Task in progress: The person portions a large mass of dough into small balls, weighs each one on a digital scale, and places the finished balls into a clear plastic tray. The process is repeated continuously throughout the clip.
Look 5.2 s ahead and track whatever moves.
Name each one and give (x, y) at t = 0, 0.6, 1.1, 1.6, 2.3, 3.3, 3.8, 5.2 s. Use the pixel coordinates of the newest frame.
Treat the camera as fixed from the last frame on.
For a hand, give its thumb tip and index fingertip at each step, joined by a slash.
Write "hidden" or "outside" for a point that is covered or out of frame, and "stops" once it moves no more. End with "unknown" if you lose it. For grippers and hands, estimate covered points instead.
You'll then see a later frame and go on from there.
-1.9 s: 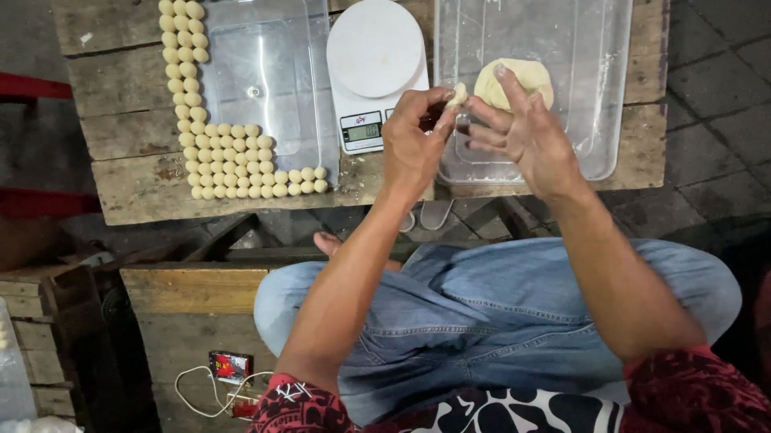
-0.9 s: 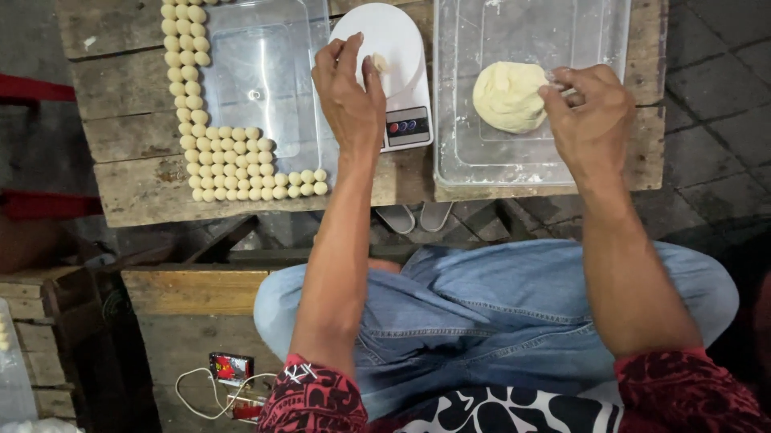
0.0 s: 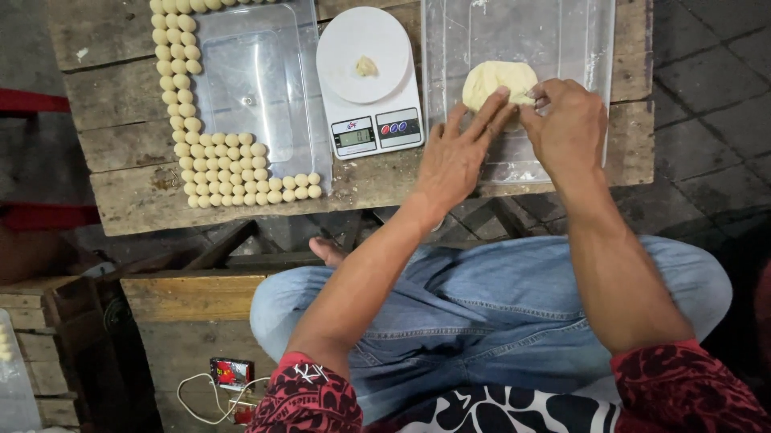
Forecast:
small pale dough ball: (365, 66) (365, 66) (365, 66) (365, 66) (365, 66) (446, 85) (471, 105) hidden
left hand: (464, 145)/(507, 103) (489, 140)/(499, 103) (461, 94)/(461, 74) (360, 74)/(362, 63) (303, 31)/(288, 13) (443, 91)/(445, 68) (474, 114)/(475, 94) (453, 84)/(470, 77)
right hand: (524, 107)/(536, 92) (532, 78)/(535, 71) (521, 87)/(510, 59) (499, 96)/(487, 82) (509, 86)/(495, 78) (475, 111)/(483, 78) (479, 112)/(487, 94) (451, 125)/(460, 107)

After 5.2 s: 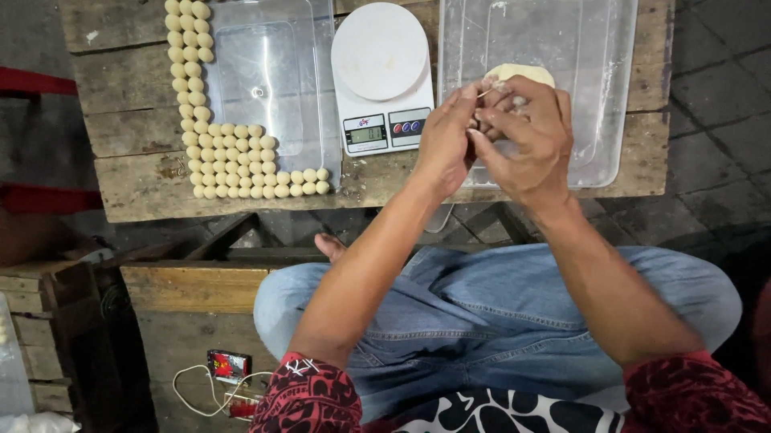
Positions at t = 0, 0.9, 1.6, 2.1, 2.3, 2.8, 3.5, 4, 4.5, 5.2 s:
left hand: (474, 86)/(491, 79) (518, 130)/(574, 118) (547, 202)/(575, 176) (537, 276)/(622, 246) (491, 266)/(596, 204) (516, 267)/(555, 251) (500, 233)/(503, 166) (424, 179)/(422, 118) (482, 141)/(476, 153) (462, 111)/(456, 92)
right hand: (471, 128)/(482, 110) (574, 171)/(546, 109) (518, 247)/(572, 117) (536, 342)/(632, 270) (454, 410)/(489, 334) (518, 351)/(558, 249) (433, 244)/(426, 171) (438, 181)/(434, 103) (459, 200)/(442, 121) (617, 133)/(597, 103)

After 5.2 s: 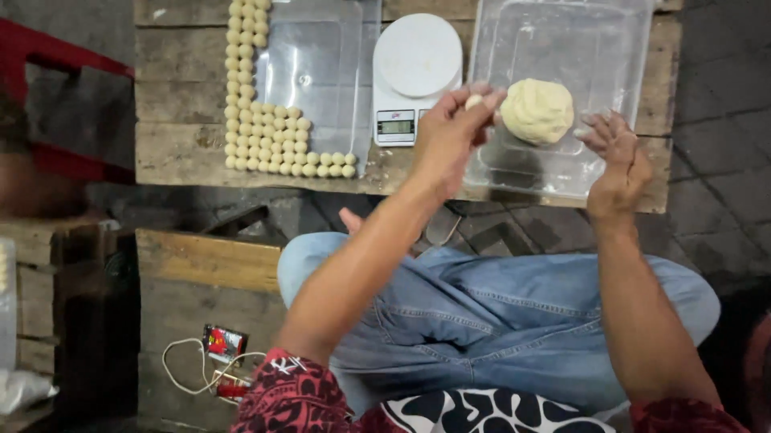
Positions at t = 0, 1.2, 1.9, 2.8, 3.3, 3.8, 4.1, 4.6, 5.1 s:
small pale dough ball: (475, 102) (311, 106) (301, 110) (304, 115) stops
left hand: (494, 104)/(488, 91) (315, 112)/(309, 103) (296, 108)/(298, 99) (331, 115)/(316, 91) (510, 208)/(525, 191) (517, 197)/(518, 192) (512, 194)/(529, 174) (508, 192)/(532, 170) (503, 196)/(530, 172)
right hand: (626, 142)/(609, 120) (616, 132)/(579, 130) (629, 127)/(590, 131) (610, 125)/(586, 126) (546, 146)/(563, 122) (550, 140)/(554, 129) (557, 139)/(560, 128) (556, 150)/(559, 126) (555, 151)/(561, 140)

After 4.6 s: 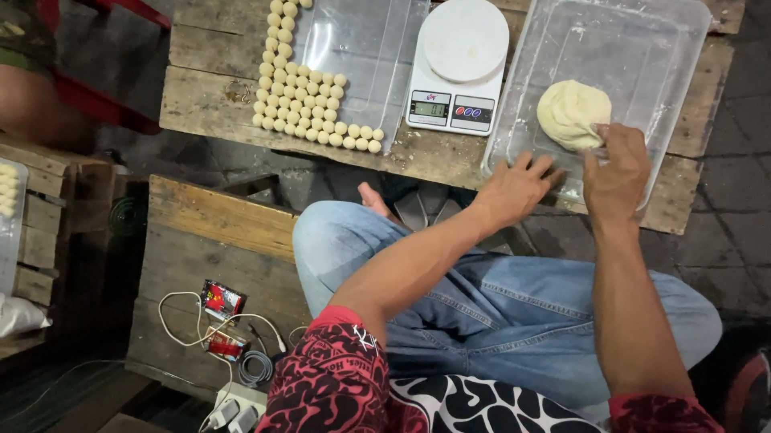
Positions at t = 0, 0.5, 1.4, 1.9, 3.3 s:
small pale dough piece: hidden (599, 151) (574, 149) (564, 138) (548, 132)
left hand: (532, 187)/(560, 168) (526, 190)/(558, 170) (531, 186)/(555, 168) (570, 164)/(552, 134) (552, 134)/(545, 123)
right hand: (589, 150)/(598, 125) (589, 151)/(597, 140) (576, 150)/(582, 144) (589, 147)/(584, 134) (579, 150)/(567, 133)

